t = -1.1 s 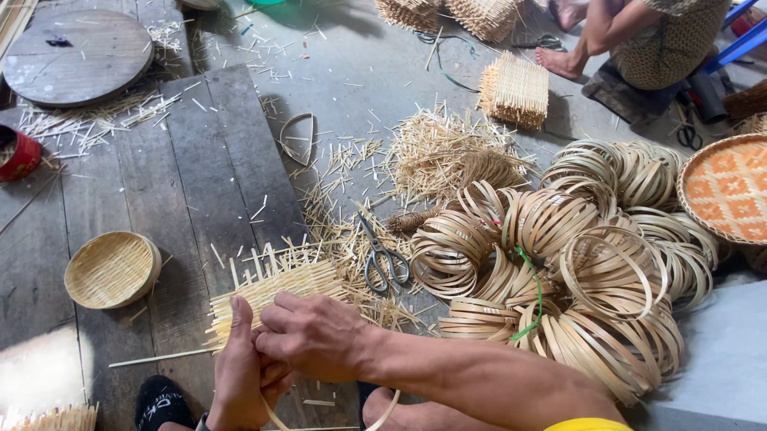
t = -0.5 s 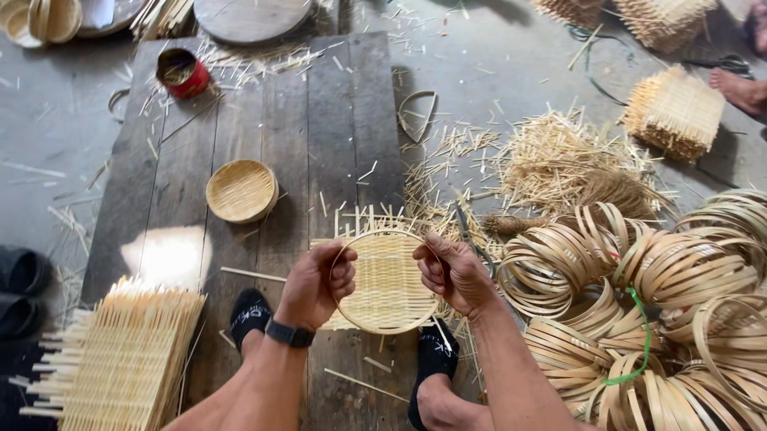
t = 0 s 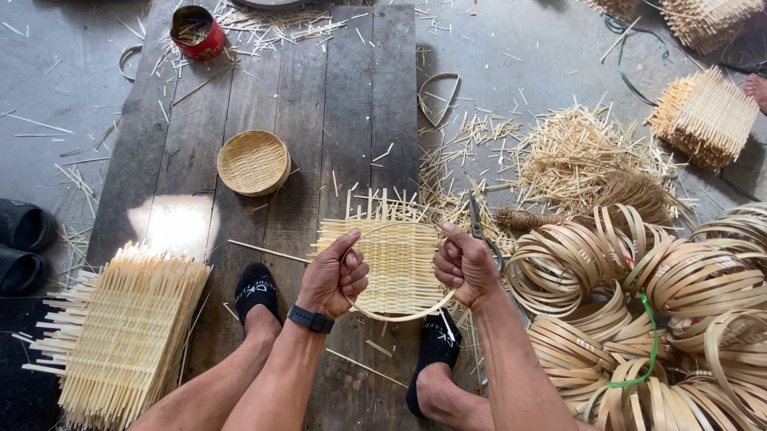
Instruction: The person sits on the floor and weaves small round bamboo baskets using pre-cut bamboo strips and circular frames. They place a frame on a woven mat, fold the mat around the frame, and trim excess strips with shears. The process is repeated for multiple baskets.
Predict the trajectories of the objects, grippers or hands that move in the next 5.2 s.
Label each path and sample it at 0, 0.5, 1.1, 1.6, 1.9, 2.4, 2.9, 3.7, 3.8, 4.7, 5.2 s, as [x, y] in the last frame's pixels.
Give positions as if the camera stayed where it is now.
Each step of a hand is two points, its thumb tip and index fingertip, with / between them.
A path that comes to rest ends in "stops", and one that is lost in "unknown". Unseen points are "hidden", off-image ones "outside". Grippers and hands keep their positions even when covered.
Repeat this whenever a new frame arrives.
thin bamboo ring frame: [399, 272] [404, 281] [380, 264] [378, 271] [379, 270] [381, 271] [378, 272] [383, 259] [382, 258] [385, 269] [382, 269]
woven bamboo mat: [383, 263] [383, 263] [383, 263] [383, 263] [383, 263] [383, 263] [383, 263] [379, 236] [377, 238] [387, 250] [384, 248]
left hand: [351, 230]/[347, 261] [355, 239]/[354, 267] [336, 250]/[338, 248] [343, 264]/[339, 259] [345, 265]/[339, 261] [345, 267]/[339, 263] [343, 260]/[339, 257] [383, 222]/[382, 222] [382, 224]/[380, 223] [385, 223]/[377, 234] [373, 223]/[361, 221]
right hand: [445, 224]/[459, 253] [453, 222]/[468, 248] [423, 257]/[422, 248] [413, 265]/[418, 260] [413, 264]/[417, 261] [416, 264]/[420, 262] [410, 267]/[415, 265] [367, 286]/[373, 244] [376, 270]/[381, 236] [396, 221]/[395, 247] [382, 218]/[375, 236]

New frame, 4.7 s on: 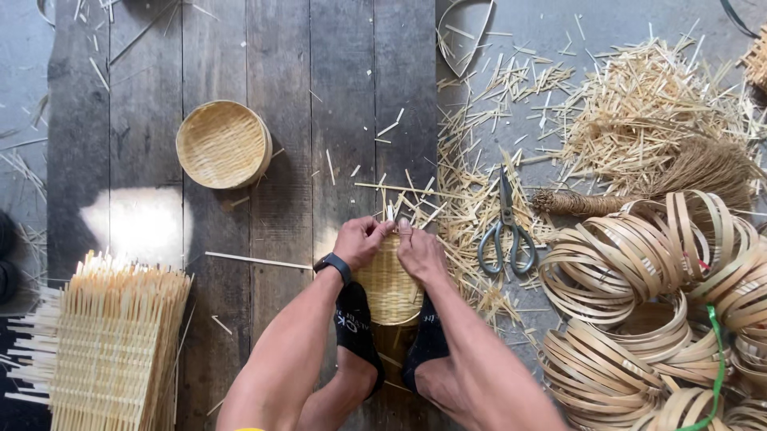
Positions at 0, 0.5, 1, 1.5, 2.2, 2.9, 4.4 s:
woven bamboo mat: [391, 275] [387, 276] [382, 280] [392, 275] [376, 270] [386, 279] [390, 287]
round wooden mold: hidden hidden hidden hidden [375, 285] [385, 283] [394, 294]
metal shears: [506, 226] [506, 226] [506, 226] [506, 226] [493, 228] [482, 296] [458, 276]
left hand: [390, 220]/[381, 231] [374, 222]/[360, 215] [349, 245]/[351, 254] [387, 269]/[390, 251] [403, 299]/[349, 266] [399, 303]/[382, 258] [420, 306]/[376, 264]
right hand: [403, 218]/[403, 246] [385, 218]/[377, 233] [353, 237]/[372, 244] [589, 255]/[594, 251] [480, 261]/[503, 245] [469, 301]/[490, 294] [466, 276]/[481, 269]

